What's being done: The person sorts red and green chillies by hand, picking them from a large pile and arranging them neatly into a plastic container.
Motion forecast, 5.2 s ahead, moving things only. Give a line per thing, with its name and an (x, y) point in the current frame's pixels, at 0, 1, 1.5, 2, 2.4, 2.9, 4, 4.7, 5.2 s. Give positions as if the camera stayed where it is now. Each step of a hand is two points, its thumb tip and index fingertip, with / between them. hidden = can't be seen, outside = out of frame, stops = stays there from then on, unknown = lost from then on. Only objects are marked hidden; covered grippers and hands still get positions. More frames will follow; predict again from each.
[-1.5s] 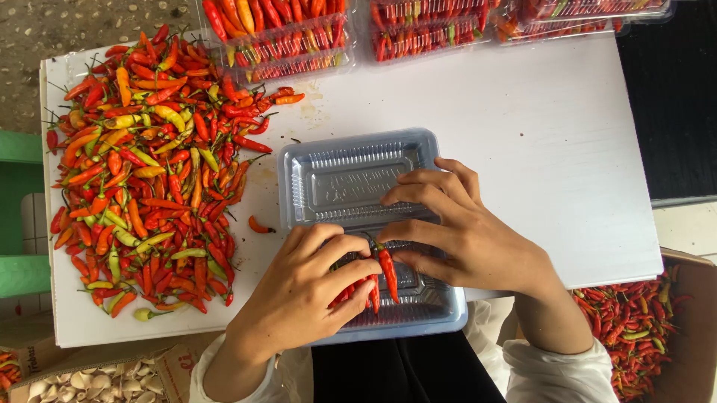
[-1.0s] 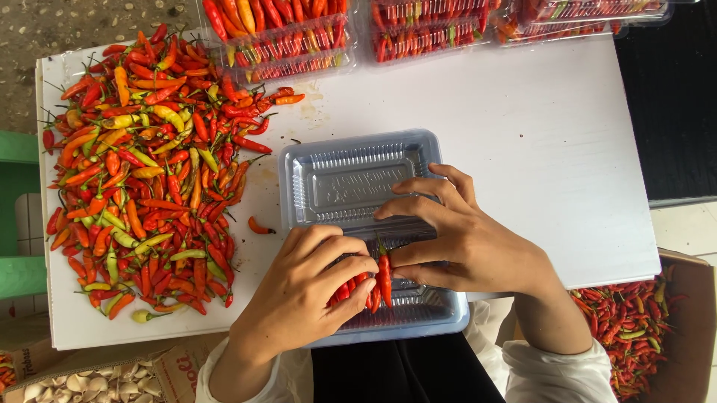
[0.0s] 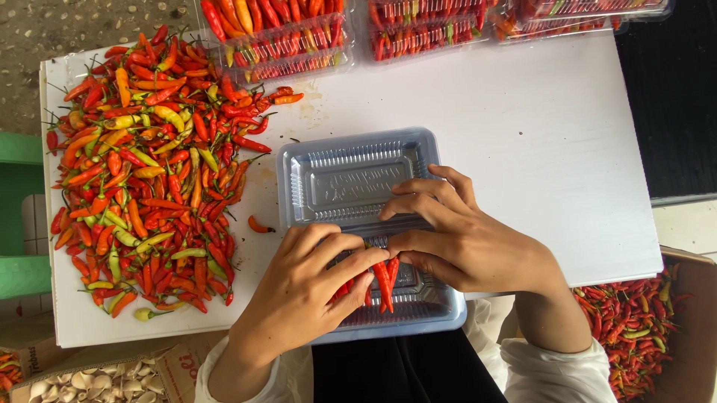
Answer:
left hand: (370, 273)/(384, 253) (383, 291)/(373, 263) (235, 195)/(241, 194) (162, 189)/(155, 177) (172, 178)/(164, 170) (177, 174)/(170, 167) (159, 172)/(148, 169) (172, 166)/(164, 166) (177, 167)/(170, 165)
right hand: (403, 258)/(392, 249) (389, 259)/(383, 251) (388, 258)/(379, 246) (382, 241)/(372, 231) (299, 228)/(287, 211) (213, 110)/(208, 110) (233, 130)/(240, 128) (232, 157)/(229, 152) (206, 130)/(208, 135)

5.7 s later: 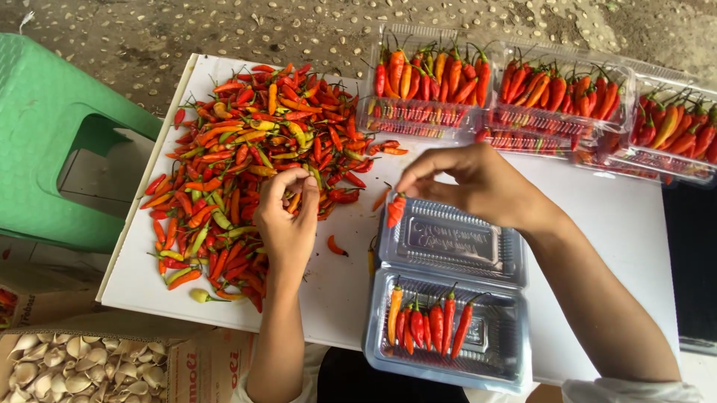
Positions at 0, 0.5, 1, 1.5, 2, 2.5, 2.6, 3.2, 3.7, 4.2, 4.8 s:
long red chilli: (462, 328) (462, 328) (462, 328) (462, 328) (462, 328) (462, 328) (462, 328) (462, 328) (462, 328) (462, 328) (479, 333)
short wrinkled red chilli: (395, 210) (478, 294) (465, 319) (467, 317) (465, 321) (463, 315) (460, 314) (464, 314) (467, 325) stops
small smooth red chilli: hidden (350, 205) (408, 235) (466, 272) (472, 298) (469, 298) (468, 297) (466, 302) (473, 311) (476, 300) (471, 293)
left hand: (313, 179)/(307, 173) (339, 192)/(334, 188) (401, 213)/(401, 207) (464, 262)/(467, 256) (473, 292)/(475, 282) (471, 288)/(474, 279) (472, 287)/(472, 279) (469, 290)/(473, 283) (469, 303)/(472, 293) (476, 282)/(470, 276) (471, 280)/(470, 274)
right hand: (416, 197)/(398, 190) (492, 284)/(480, 285) (479, 306)/(469, 311) (485, 308)/(468, 304) (479, 309)/(468, 301) (476, 295)/(471, 294) (475, 293)/(471, 294) (482, 297)/(471, 291) (481, 304)/(475, 298) (484, 303)/(469, 291) (503, 318)/(496, 308)

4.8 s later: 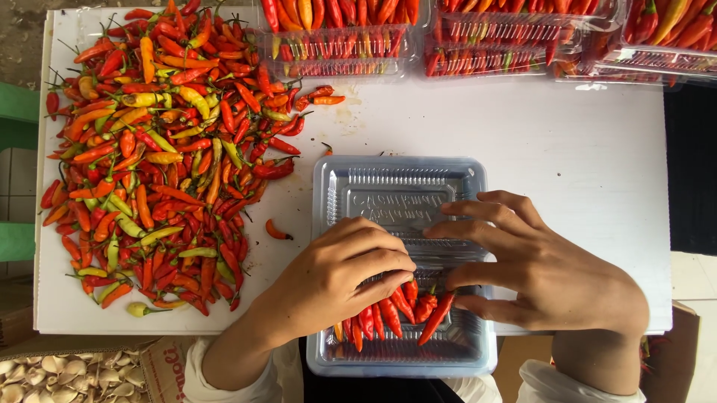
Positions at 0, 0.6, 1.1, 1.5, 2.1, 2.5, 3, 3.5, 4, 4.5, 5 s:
long red chilli: (437, 317) (437, 317) (439, 318) (416, 315) (415, 311) (413, 304) (411, 297) (425, 302) (426, 310) stops
short wrinkled red chilli: (425, 308) (425, 308) (425, 308) (427, 311) (431, 304) (430, 312) (431, 310) (457, 305) stops
small smooth red chilli: (410, 292) (413, 290) (418, 290) (419, 290) (421, 290) (421, 290) (426, 292) (430, 294) (437, 297) hidden hidden
left hand: (411, 274)/(410, 266) (407, 273)/(417, 254) (407, 274)/(420, 263) (401, 272)/(426, 257) (407, 288)/(408, 272) (413, 289)/(421, 259) (411, 289)/(418, 267) (401, 287)/(422, 271) (390, 275)/(415, 266) (391, 280)/(411, 283) (399, 283)/(416, 275)
right hand: (457, 307)/(450, 293) (452, 310)/(448, 296) (460, 306)/(453, 297) (415, 295)/(402, 276) (452, 284)/(438, 281) (435, 301)/(416, 292) (434, 300)/(415, 291) (425, 283)/(420, 280) (428, 307)/(407, 282) (428, 319)/(408, 294) (425, 310)/(408, 302)

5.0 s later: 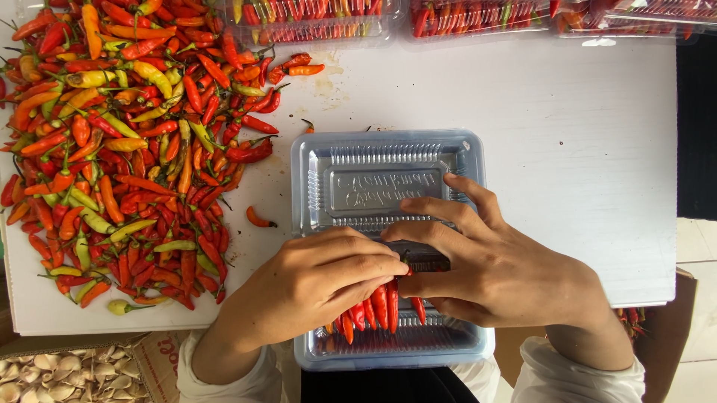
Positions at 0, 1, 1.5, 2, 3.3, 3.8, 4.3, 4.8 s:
long red chilli: (417, 306) (404, 298) (402, 300) (398, 308) stops
short wrinkled red chilli: (453, 297) (453, 297) (453, 297) (453, 297) (383, 324) (371, 325) stops
small smooth red chilli: hidden (436, 290) (421, 326) (399, 314) hidden (394, 319) stops
left hand: (387, 275)/(405, 266) (391, 275)/(401, 265) (390, 277)/(399, 266) (389, 275)/(398, 264) (378, 266)/(388, 254) (354, 234)/(369, 228) (81, 155)/(85, 137) (137, 141)/(137, 129)
right hand: (417, 299)/(398, 293) (441, 280)/(418, 279) (444, 311)/(413, 298) (424, 286)/(400, 275) (396, 298)/(389, 291) (384, 295)/(363, 293) (406, 304)/(374, 301) (386, 315)/(355, 307)

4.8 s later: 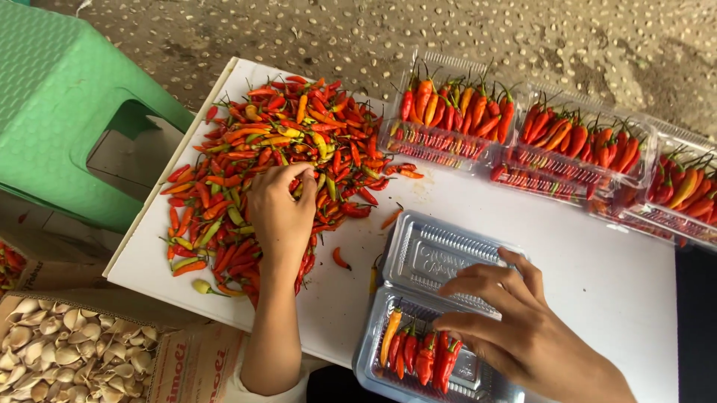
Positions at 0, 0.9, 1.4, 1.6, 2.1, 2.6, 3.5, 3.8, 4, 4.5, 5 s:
small red chilli with green stem: hidden hidden (377, 189) (397, 198) (434, 226) (459, 244) (474, 360) (471, 367) (466, 373) (472, 371) (468, 377)
tapered bright red chilli: hidden hidden hidden hidden hidden (371, 196) (398, 242) (433, 320) (454, 365) (454, 375) (458, 376)
left hand: (308, 174)/(310, 167) (337, 197)/(341, 193) (326, 183)/(328, 177) (334, 182)/(337, 179) (350, 193)/(357, 180) (361, 201)/(360, 191) (391, 235)/(395, 224) (440, 305)/(445, 296) (473, 348)/(486, 335) (487, 350)/(494, 337) (491, 350)/(495, 345)
right hand: (458, 342)/(435, 329) (373, 187)/(376, 187) (396, 181)/(399, 177) (421, 188)/(419, 186) (468, 224)/(463, 214) (502, 244)/(494, 233) (510, 335)/(496, 330) (504, 347)/(497, 342) (497, 353)/(490, 347) (500, 344)/(492, 336) (489, 345)/(489, 339)

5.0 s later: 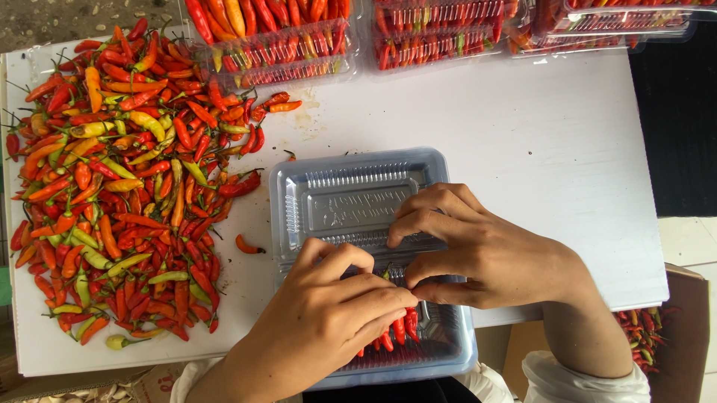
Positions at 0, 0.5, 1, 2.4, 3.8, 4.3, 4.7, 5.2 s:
long slender orange chilli: hidden hidden hidden hidden hidden hidden (150, 234) (345, 292)
left hand: (408, 305)/(410, 299) (202, 198)/(208, 192) (72, 192)/(76, 181) (85, 225)/(84, 214) (58, 240)/(40, 220) (62, 246)/(42, 229) (82, 218)/(60, 213) (78, 245)/(72, 236)
right hand: (410, 295)/(411, 285) (406, 297)/(398, 280) (399, 264)/(391, 255) (199, 212)/(197, 218) (179, 208)/(176, 222) (195, 227)/(201, 204) (193, 241)/(193, 220) (337, 249)/(341, 253)

